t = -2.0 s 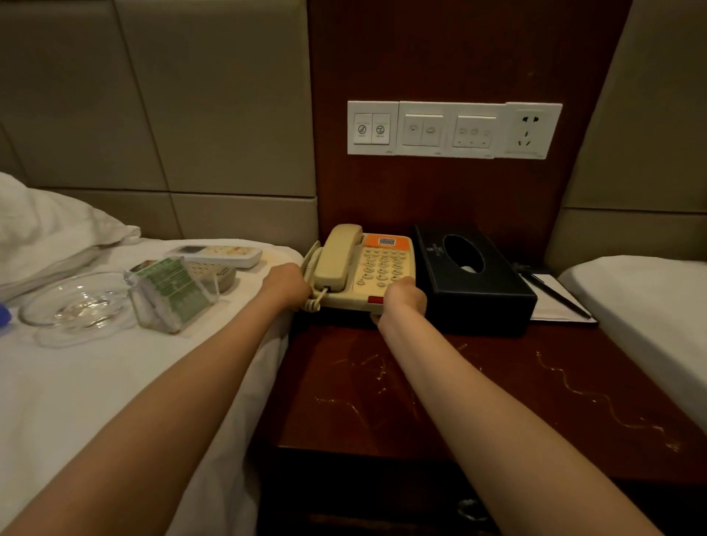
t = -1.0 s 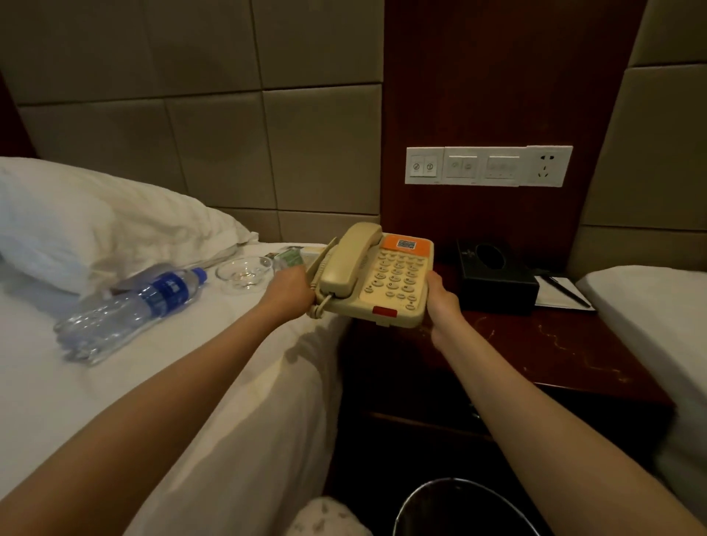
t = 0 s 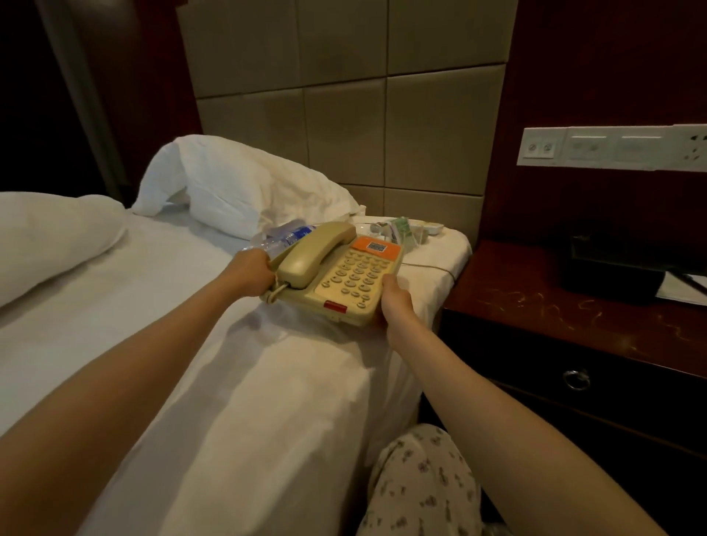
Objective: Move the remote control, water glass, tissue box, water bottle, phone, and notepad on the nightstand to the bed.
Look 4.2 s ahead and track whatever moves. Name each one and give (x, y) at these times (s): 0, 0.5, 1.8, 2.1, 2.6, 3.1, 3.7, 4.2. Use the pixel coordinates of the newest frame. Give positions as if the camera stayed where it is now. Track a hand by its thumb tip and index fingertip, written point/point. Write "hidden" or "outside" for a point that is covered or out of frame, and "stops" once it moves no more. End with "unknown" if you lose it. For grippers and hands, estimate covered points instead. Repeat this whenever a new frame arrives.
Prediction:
beige corded telephone: (337, 273) (341, 274) (307, 291) stops
black tissue box: (613, 265) (613, 265) (613, 265) (613, 265) (608, 256) (606, 257) (576, 227) (440, 233)
left hand: (265, 273)/(266, 278) (267, 272)/(274, 277) (528, 249)/(537, 237) (574, 273)/(580, 252) (591, 283)/(596, 237) (597, 291)/(602, 245) (564, 274)/(569, 221) (461, 290)/(442, 231)
right hand: (384, 277)/(368, 285) (376, 273)/(365, 285) (594, 277)/(590, 284) (631, 288)/(637, 268) (617, 288)/(620, 246) (606, 291)/(608, 256) (580, 272)/(578, 231) (466, 291)/(449, 237)

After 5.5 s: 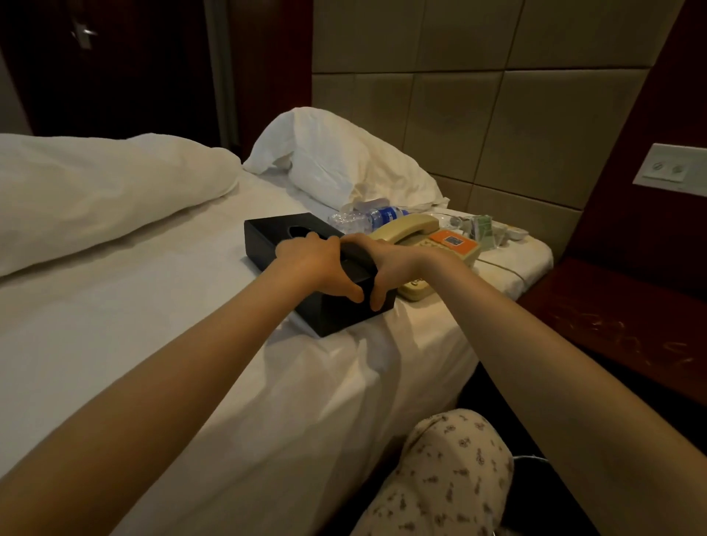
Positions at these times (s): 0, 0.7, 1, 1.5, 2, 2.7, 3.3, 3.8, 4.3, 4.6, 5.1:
black tissue box: (315, 273) (333, 274) stops
notepad with black pen: outside outside outside outside outside outside (676, 294) (538, 273) (358, 236) (227, 255) (206, 314)
left hand: (363, 293)/(334, 243) (521, 255)/(533, 249) (622, 276)/(631, 274) outside outside outside (650, 299)/(643, 301) (523, 279)/(523, 282) (341, 242)/(336, 262) (194, 271)/(198, 295) (190, 324)/(170, 348)
right hand: (368, 312)/(334, 242) (560, 280)/(554, 257) (687, 305)/(675, 300) outside outside outside outside (559, 285)/(561, 286) (387, 245)/(388, 245) (261, 259)/(257, 260) (238, 306)/(232, 309)

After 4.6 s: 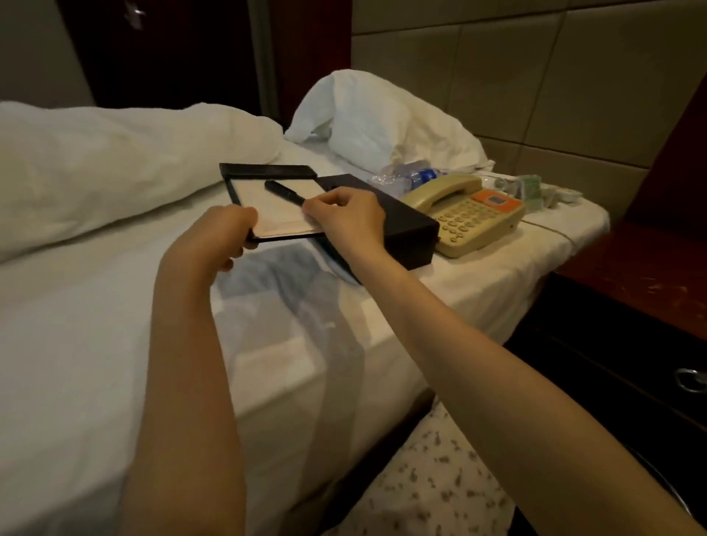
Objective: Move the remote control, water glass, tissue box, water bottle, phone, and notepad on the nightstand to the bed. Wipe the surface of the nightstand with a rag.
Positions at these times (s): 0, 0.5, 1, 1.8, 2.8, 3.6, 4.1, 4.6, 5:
notepad with black pen: (278, 202) (260, 259) (289, 268) hidden hidden hidden hidden hidden hidden
orange rag: outside outside outside outside outside outside (680, 251) (658, 250) (655, 251)
left hand: (250, 219)/(255, 238) (246, 269)/(231, 289) (278, 222)/(283, 219) (699, 288)/outside outside outside (662, 222)/(670, 208) (652, 249)/(660, 231) (638, 238)/(643, 237)
right hand: (307, 208)/(304, 209) (286, 254)/(282, 258) (319, 219)/(314, 210) outside unknown

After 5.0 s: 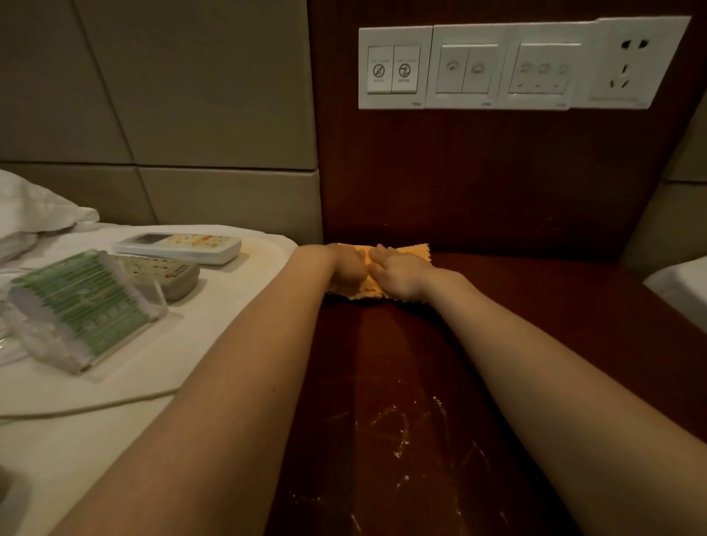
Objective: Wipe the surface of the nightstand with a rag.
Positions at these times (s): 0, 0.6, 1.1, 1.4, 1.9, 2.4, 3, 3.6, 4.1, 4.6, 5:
orange rag: (373, 271) (347, 367) outside hidden hidden hidden (501, 340) (464, 279) (466, 314) (520, 456) outside
left hand: (347, 279)/(353, 267) (338, 318)/(330, 325) (340, 416)/(326, 417) (351, 484)/outside outside (548, 526)/(469, 502) (442, 278)/(441, 274) (421, 259)/(420, 254) (426, 287)/(421, 282) (456, 363)/(436, 360) (497, 446)/(464, 445)
right hand: (371, 262)/(372, 247) (333, 341)/(346, 299) (341, 442)/(339, 376) (356, 523)/(354, 439) outside outside/(539, 526) (475, 289)/(461, 286) (451, 263)/(442, 253) (455, 295)/(446, 281) (478, 384)/(462, 373) (531, 466)/(516, 460)

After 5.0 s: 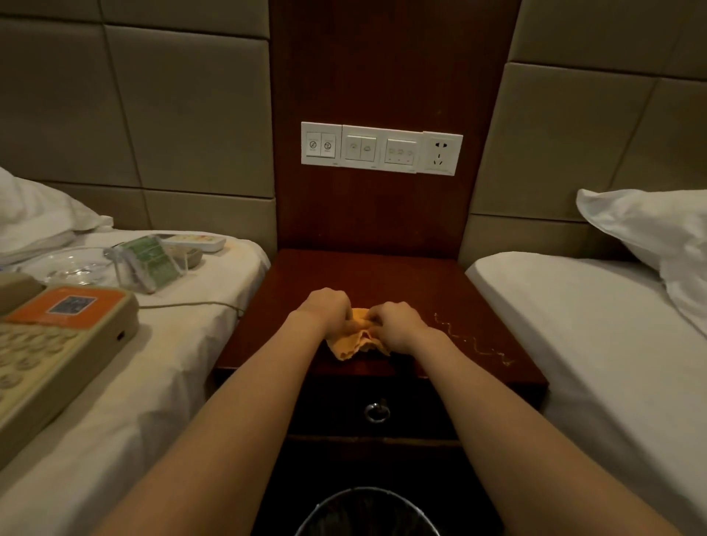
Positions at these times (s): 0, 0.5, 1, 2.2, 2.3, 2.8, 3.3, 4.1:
orange rag: (359, 334) (373, 385) (393, 368) (410, 270) (415, 267) (431, 268) (446, 296) (464, 362)
left hand: (358, 321)/(347, 327) (374, 359)/(352, 369) (375, 335)/(370, 343) (399, 264)/(399, 265) (402, 261)/(403, 262) (413, 264)/(421, 261) (425, 288)/(435, 286) (462, 346)/(459, 348)
right hand: (372, 329)/(369, 332) (393, 364)/(386, 371) (416, 339)/(397, 340) (419, 263)/(412, 263) (424, 260)/(418, 262) (438, 265)/(436, 261) (454, 290)/(451, 290) (485, 351)/(482, 345)

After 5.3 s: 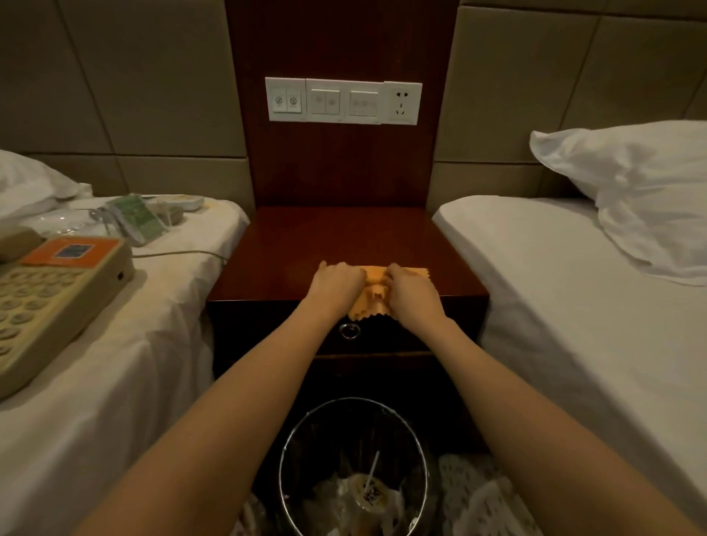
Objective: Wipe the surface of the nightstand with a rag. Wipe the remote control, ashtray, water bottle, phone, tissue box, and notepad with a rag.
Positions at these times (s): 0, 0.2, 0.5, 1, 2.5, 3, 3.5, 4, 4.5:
orange rag: (377, 292) (370, 298) (355, 372) (344, 411) (343, 326) (271, 252) (264, 221) (265, 220) (268, 215)
white remote control: (177, 202) (177, 202) (177, 202) (177, 202) (177, 202) (177, 202) (177, 202) (158, 203) hidden
left hand: (358, 277)/(357, 281) (358, 281)/(353, 285) (334, 341)/(337, 342) (341, 397)/(338, 395) (329, 353)/(314, 334) (249, 242)/(244, 227) (219, 213)/(215, 196) (194, 201)/(199, 192) (254, 191)/(262, 172)
right hand: (393, 282)/(388, 277) (386, 289)/(383, 278) (374, 349)/(365, 339) (363, 390)/(352, 384) (338, 311)/(341, 306) (267, 233)/(271, 238) (254, 201)/(270, 212) (257, 203)/(271, 210) (267, 199)/(260, 207)

